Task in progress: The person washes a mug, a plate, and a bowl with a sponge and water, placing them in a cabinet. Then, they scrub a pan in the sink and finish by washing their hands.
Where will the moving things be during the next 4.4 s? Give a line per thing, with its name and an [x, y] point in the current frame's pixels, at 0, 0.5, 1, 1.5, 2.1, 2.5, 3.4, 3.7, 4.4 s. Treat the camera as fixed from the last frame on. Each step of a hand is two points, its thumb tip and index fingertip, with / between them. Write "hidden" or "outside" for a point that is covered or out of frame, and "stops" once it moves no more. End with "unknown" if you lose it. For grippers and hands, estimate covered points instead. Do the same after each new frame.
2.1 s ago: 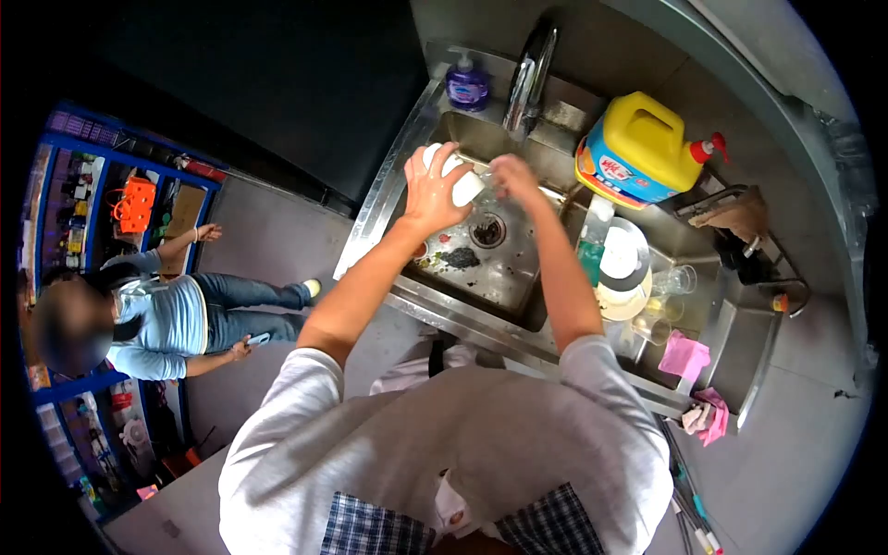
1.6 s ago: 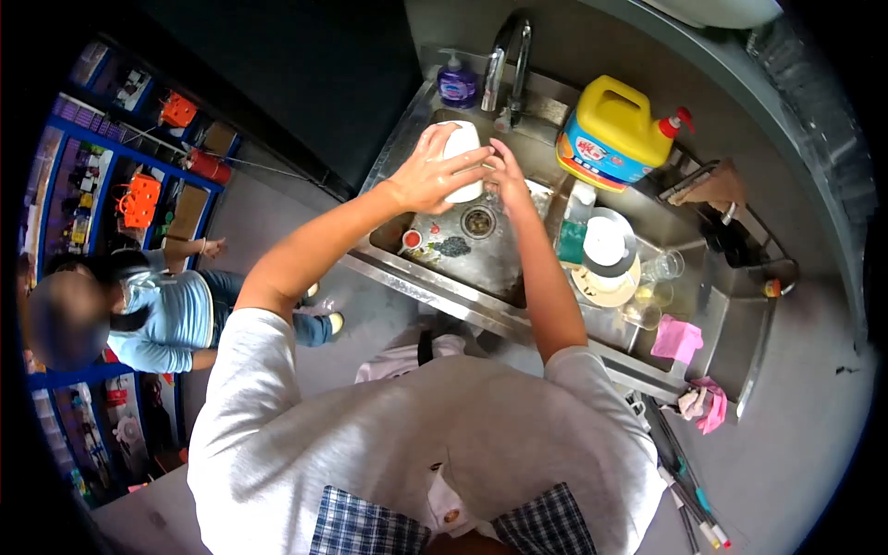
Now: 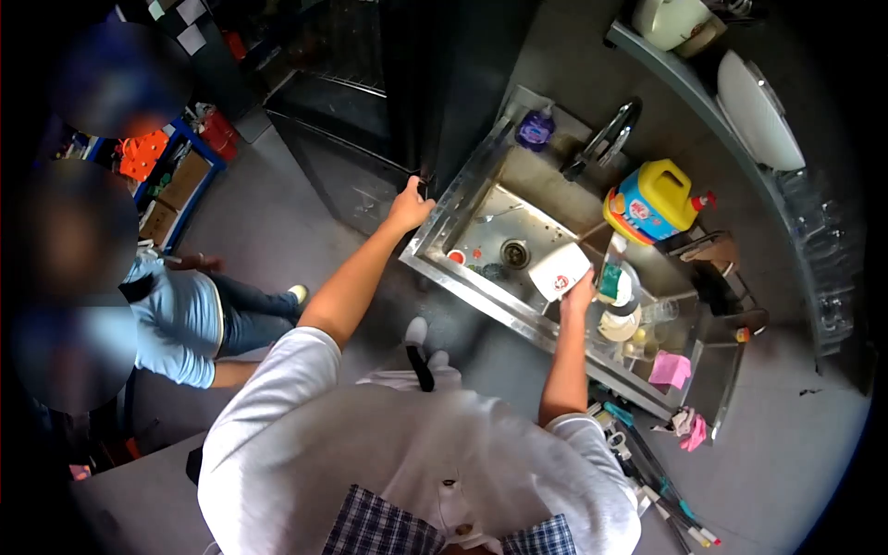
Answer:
white mug with red logo: [561, 272] [540, 258] [345, 249] [364, 232] [419, 226] [421, 224] [416, 222] [416, 222] hidden
black-framed glass cabinet door: [340, 155] [310, 245] [267, 217] [262, 206] [278, 237] [271, 237] [264, 223] [264, 223] [338, 211]
left hand: [432, 202]/[421, 183] [309, 300]/[294, 284] [249, 279]/[230, 273] [192, 269]/[190, 262] [179, 292]/[176, 293] [180, 300]/[171, 301] [257, 316]/[256, 310] [204, 273]/[204, 272] [368, 280]/[371, 263]
right hand: [592, 259]/[576, 257] [570, 248]/[556, 251] [361, 231]/[369, 246] [371, 232]/[372, 241] [418, 231]/[422, 232] [420, 228]/[422, 230] [398, 250]/[405, 241] [365, 297]/[362, 293] [623, 344]/[621, 340]

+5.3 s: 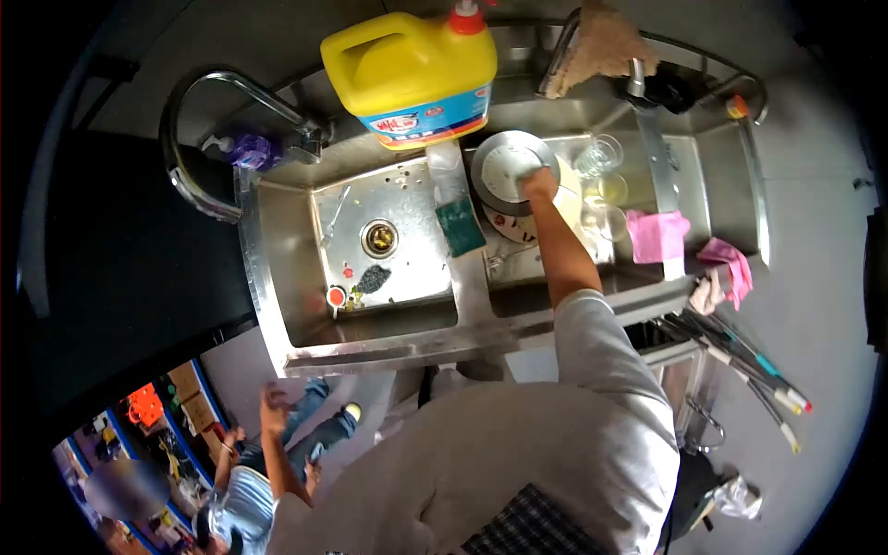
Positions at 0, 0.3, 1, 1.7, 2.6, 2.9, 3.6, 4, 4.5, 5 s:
white round plate: [511, 172] [501, 173] [441, 258] [300, 264] [322, 236] [326, 231] [340, 223] [334, 228] [336, 241] [325, 240]
green and yellow sponge: [459, 228] [459, 228] [459, 228] [459, 228] [459, 228] [459, 228] [459, 228] [459, 228] [459, 228] [396, 228]
chrome faucet handle: [325, 135] [325, 135] [325, 135] [321, 142] [297, 156] stops
left hand: [283, 403]/[272, 380] [304, 412]/[302, 395] [361, 299]/[376, 275] [287, 278]/[289, 262] [298, 229]/[306, 220] [306, 226]/[311, 217] [308, 220]/[323, 214] [304, 225]/[322, 223] [312, 237]/[322, 231] [295, 244]/[316, 232]
right hand: [523, 177]/[541, 169] [520, 173]/[534, 169] [480, 282]/[484, 271] [279, 164]/[288, 149] [314, 281]/[316, 236] [320, 274]/[322, 235] [342, 220]/[353, 203] [342, 217]/[346, 205] [314, 192]/[321, 174] [297, 158]/[311, 156]

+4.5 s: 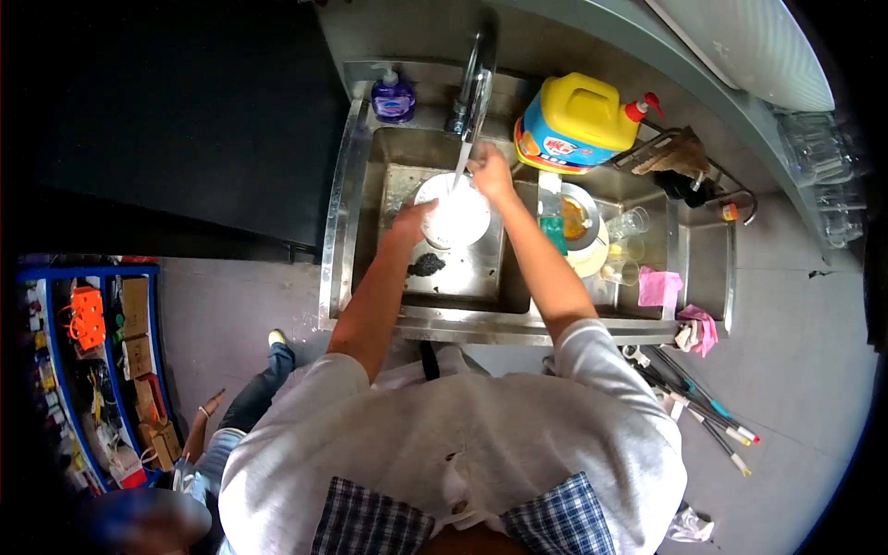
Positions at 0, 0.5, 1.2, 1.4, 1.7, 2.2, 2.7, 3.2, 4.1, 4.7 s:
white round plate: [452, 211] [447, 205] [449, 188] [452, 190] [443, 193] [455, 187] [458, 188] [472, 191] [458, 188] [468, 182]
green and yellow sponge: [554, 232] [516, 216] [451, 191] [463, 194] [465, 207] [438, 200] [447, 180] [453, 171] [464, 197] [550, 225]
left hand: [436, 198]/[437, 198] [423, 196]/[436, 196] [422, 181]/[427, 176] [426, 182]/[429, 177] [420, 183]/[423, 182] [419, 172]/[428, 175] [421, 175]/[436, 173] [419, 177]/[444, 179] [423, 167]/[438, 167] [445, 177]/[442, 178]
right hand: [469, 161]/[479, 151] [479, 128]/[483, 133] [455, 200]/[454, 192] [463, 204]/[461, 199] [474, 216]/[469, 208] [448, 219]/[443, 199] [462, 207]/[450, 183] [461, 203]/[452, 176] [479, 219]/[471, 200] [539, 232]/[551, 211]

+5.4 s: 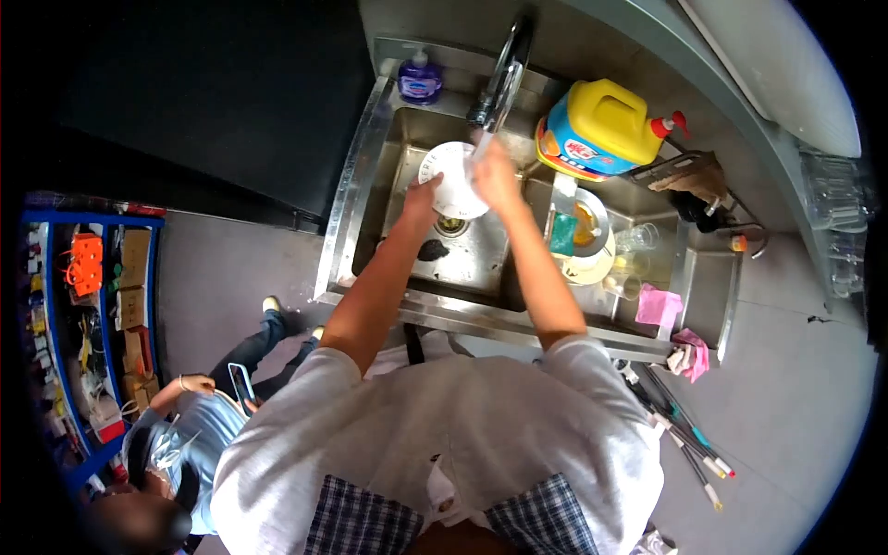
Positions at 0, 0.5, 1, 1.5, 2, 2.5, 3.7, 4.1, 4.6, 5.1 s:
white round plate: [455, 180] [476, 193] [469, 187] [466, 171] [474, 180] [470, 182] [493, 193] [518, 199] [527, 204] [513, 204]
green and yellow sponge: [562, 233] [562, 233] [562, 233] [562, 233] [562, 233] [565, 223] [529, 205] [545, 217] [520, 186] [533, 194]
left hand: [439, 170]/[442, 168] [440, 176]/[455, 177] [447, 173]/[435, 157] [458, 151]/[477, 161] [448, 160]/[464, 164] [446, 162]/[462, 166] [464, 171]/[479, 174] [495, 188]/[505, 187] [502, 188]/[512, 191] [488, 183]/[505, 186]
right hand: [471, 157]/[476, 139] [462, 194]/[482, 166] [478, 191]/[477, 183] [458, 181]/[473, 161] [446, 190]/[456, 159] [554, 229]/[571, 213] [528, 223]/[538, 204] [543, 234]/[554, 212] [516, 210]/[516, 185] [530, 214]/[529, 192]

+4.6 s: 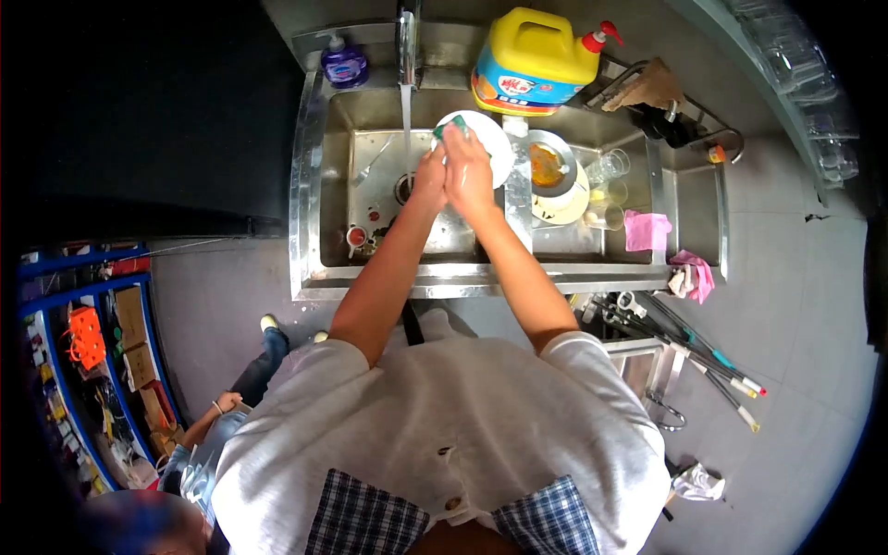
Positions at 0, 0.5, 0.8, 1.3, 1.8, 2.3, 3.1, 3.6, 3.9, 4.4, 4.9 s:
white round plate: [473, 150] [458, 154] [468, 151] [483, 150] [475, 148] [485, 161] [457, 172] [473, 162] [483, 159] [482, 151] [495, 174]
green and yellow sponge: [451, 129] [469, 136] [441, 126] [470, 165] [457, 131] [500, 198] [466, 141] [445, 135] [491, 123] [506, 151] [474, 130]
left hand: [443, 141]/[455, 142] [427, 139]/[446, 138] [416, 129]/[452, 127] [448, 135]/[468, 138] [442, 135]/[452, 134] [454, 137]/[453, 136] [440, 141]/[467, 130] [435, 143]/[457, 123] [465, 132]/[490, 124] [461, 129]/[488, 120] [469, 147]/[498, 135]
right hand: [456, 154]/[448, 130] [473, 157]/[466, 135] [446, 149]/[437, 128] [478, 195]/[465, 173] [463, 167]/[454, 141] [496, 162]/[495, 151] [463, 156]/[474, 126] [451, 159]/[452, 125] [489, 144]/[494, 114] [506, 169]/[511, 139] [487, 142]/[483, 117]

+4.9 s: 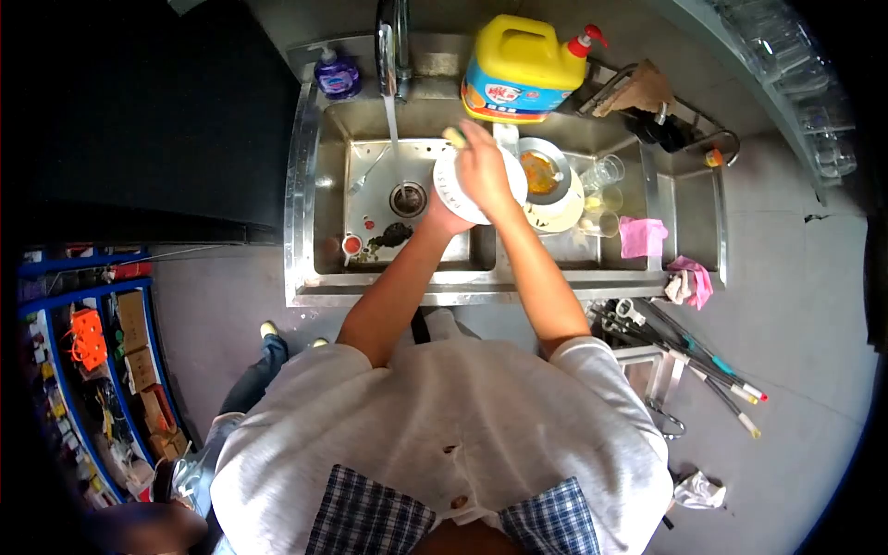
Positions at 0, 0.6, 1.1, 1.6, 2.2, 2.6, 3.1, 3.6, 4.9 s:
white round plate: [479, 182] [392, 138] [377, 144] [386, 168] [377, 154] [378, 177] [377, 164] [382, 162] [404, 174]
green and yellow sponge: [455, 139] [477, 172] [494, 200] stops
left hand: [452, 156]/[481, 143] [343, 131]/[387, 112] [370, 157]/[372, 155] [365, 163]/[361, 164] [358, 159]/[358, 152] [359, 171]/[358, 172] [355, 161]/[358, 158] [359, 158]/[361, 155] [373, 164]/[380, 160]
right hand: [469, 150]/[466, 126] [481, 169]/[489, 146] [399, 89]/[401, 86] [403, 145]/[397, 140] [400, 126]/[399, 116] [402, 91]/[408, 86] [406, 88]/[408, 77] [401, 87]/[408, 86] [378, 169]/[386, 139]

